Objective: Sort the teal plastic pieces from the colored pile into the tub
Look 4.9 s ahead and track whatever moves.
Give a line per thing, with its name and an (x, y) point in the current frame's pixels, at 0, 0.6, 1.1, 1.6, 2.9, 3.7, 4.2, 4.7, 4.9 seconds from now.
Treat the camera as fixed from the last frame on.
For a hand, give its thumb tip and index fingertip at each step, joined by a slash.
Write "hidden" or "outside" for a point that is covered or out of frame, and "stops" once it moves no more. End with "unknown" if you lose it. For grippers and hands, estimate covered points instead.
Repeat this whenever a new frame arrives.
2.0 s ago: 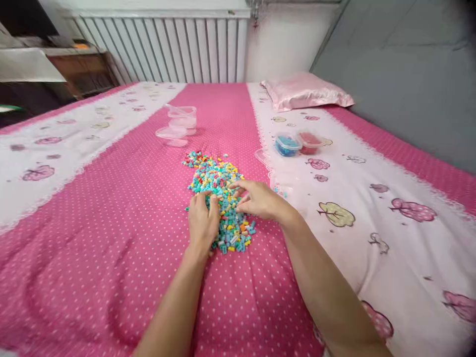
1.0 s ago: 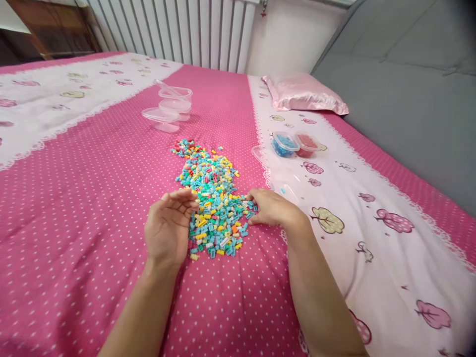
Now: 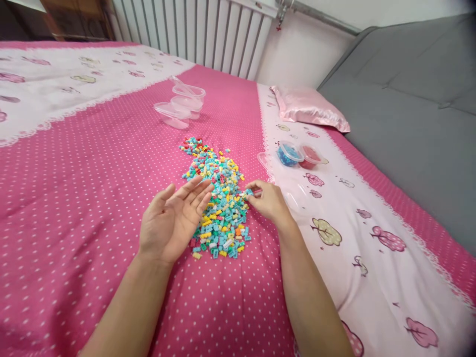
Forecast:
small bunch of teal pieces: (248, 192) (239, 191) (207, 208) (189, 204) (196, 204) (232, 197) (241, 194) (265, 188) (266, 186)
left hand: (176, 185)/(199, 178) (199, 190)/(229, 193) (189, 189)/(215, 186) (178, 190)/(194, 186) (168, 189)/(198, 174) (215, 224)/(210, 172) (197, 209)/(203, 173) (150, 196)/(171, 179) (152, 195)/(172, 180)
right hand: (249, 196)/(245, 190) (239, 198)/(231, 186) (256, 188)/(250, 179) (254, 198)/(247, 193) (217, 194)/(207, 184) (244, 181)/(233, 180) (252, 179)/(245, 176) (258, 174)/(254, 172) (241, 187)/(237, 185)

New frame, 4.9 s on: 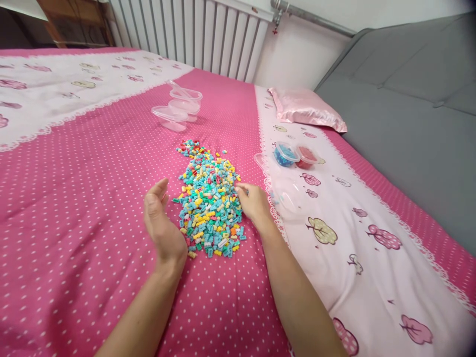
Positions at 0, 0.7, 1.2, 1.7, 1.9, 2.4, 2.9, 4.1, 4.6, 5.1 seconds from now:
pile of multicolored plastic pieces: (210, 201) (210, 201) (210, 201) (210, 201) (210, 201) (210, 202) (205, 192) (209, 196) (207, 192) (206, 193)
clear plastic tub for teal pieces: (286, 200) (286, 200) (286, 200) (288, 199) (278, 199) (273, 198) (266, 196) stops
small bunch of teal pieces: (261, 186) (266, 177) (294, 187) (279, 196) (271, 197) (268, 196) (263, 194) stops
right hand: (237, 188)/(233, 186) (265, 171)/(266, 170) (319, 166)/(310, 167) (299, 190)/(302, 183) (291, 195)/(294, 184) (242, 221)/(246, 185) (219, 224)/(218, 191) (235, 256)/(242, 223) (222, 219)/(223, 201) (238, 203)/(228, 194)

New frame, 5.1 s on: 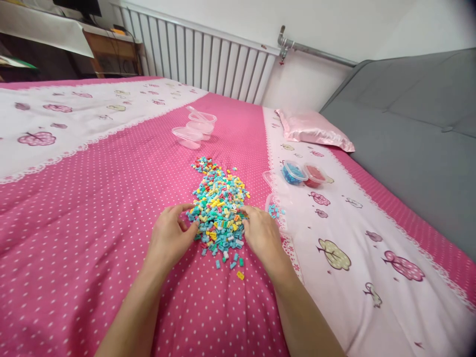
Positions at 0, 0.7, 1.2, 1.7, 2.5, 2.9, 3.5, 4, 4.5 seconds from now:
small bunch of teal pieces: hidden hidden hidden (235, 217) (247, 203) (290, 200) (276, 210) hidden hidden
right hand: (249, 219)/(240, 210) (243, 214)/(236, 211) (228, 223)/(226, 210) (233, 220)/(228, 216) (252, 202)/(252, 195) (304, 190)/(296, 187) (312, 188)/(300, 185) (235, 215)/(228, 200) (240, 215)/(232, 201)

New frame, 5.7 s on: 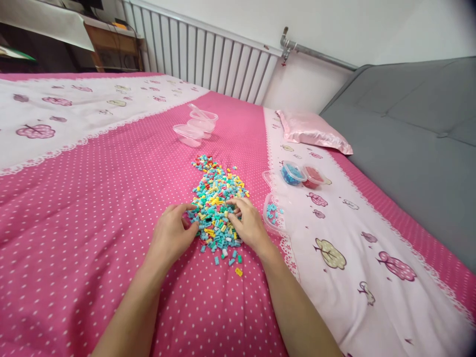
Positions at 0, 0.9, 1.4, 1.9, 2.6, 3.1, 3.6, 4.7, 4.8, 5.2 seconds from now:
small bunch of teal pieces: hidden (232, 210) (245, 204) (246, 205) (247, 202) (244, 203) (245, 201) (249, 202) (249, 202) (253, 199)
right hand: (231, 214)/(224, 204) (232, 213)/(226, 208) (245, 198)/(246, 195) (249, 199)/(249, 194) (244, 210)/(249, 193) (246, 211)/(249, 193) (245, 213)/(248, 185) (245, 205)/(251, 189) (246, 205)/(251, 189) (251, 203)/(256, 187)

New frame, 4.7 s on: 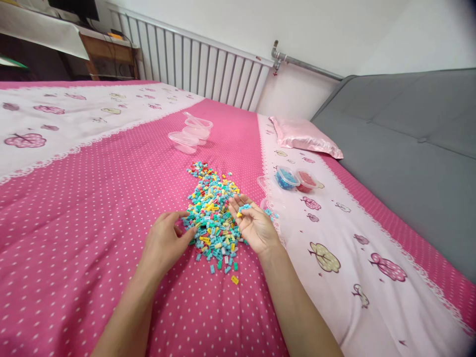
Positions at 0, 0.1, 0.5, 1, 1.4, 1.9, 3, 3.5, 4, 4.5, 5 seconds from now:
small bunch of teal pieces: (245, 208) (245, 208) (249, 205) (288, 209) (280, 213) (269, 219) hidden hidden hidden hidden hidden
left hand: (195, 225)/(188, 217) (196, 225)/(189, 216) (196, 226)/(188, 216) (196, 225)/(189, 216) (203, 230)/(190, 215) (211, 259)/(204, 214) (204, 225)/(204, 205) (182, 228)/(185, 218) stops
right hand: (241, 212)/(246, 196) (241, 212)/(246, 196) (246, 209)/(251, 194) (306, 190)/(299, 191) (262, 218)/(259, 208) (227, 246)/(232, 219) (247, 219)/(235, 204) (256, 234)/(246, 229) (255, 231)/(245, 228) (254, 233)/(244, 230) (250, 230)/(245, 230)

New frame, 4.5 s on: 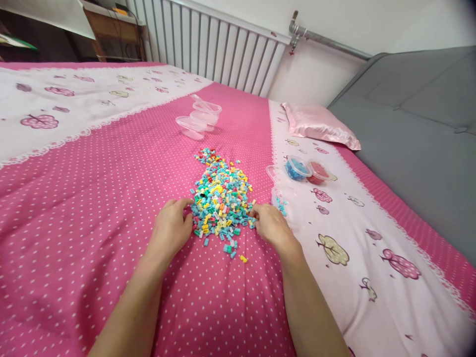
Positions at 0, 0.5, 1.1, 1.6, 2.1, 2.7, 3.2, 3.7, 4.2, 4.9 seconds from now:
small bunch of teal pieces: hidden hidden hidden (244, 223) (250, 217) (244, 209) (217, 219) (182, 206) (204, 212) (178, 207)
left hand: (187, 213)/(193, 202) (187, 212)/(193, 203) (187, 214)/(192, 203) (187, 214)/(192, 203) (188, 214)/(193, 203) (208, 200)/(216, 197) (213, 209)/(225, 199) (181, 199)/(186, 185) (201, 206)/(210, 193) (177, 203)/(181, 192)
right hand: (260, 221)/(249, 217) (256, 218)/(251, 217) (244, 228)/(238, 220) (245, 228)/(238, 222) (248, 221)/(242, 216) (240, 215)/(235, 206) (255, 214)/(243, 204) (252, 221)/(246, 220) (242, 206)/(230, 188) (251, 212)/(244, 205)

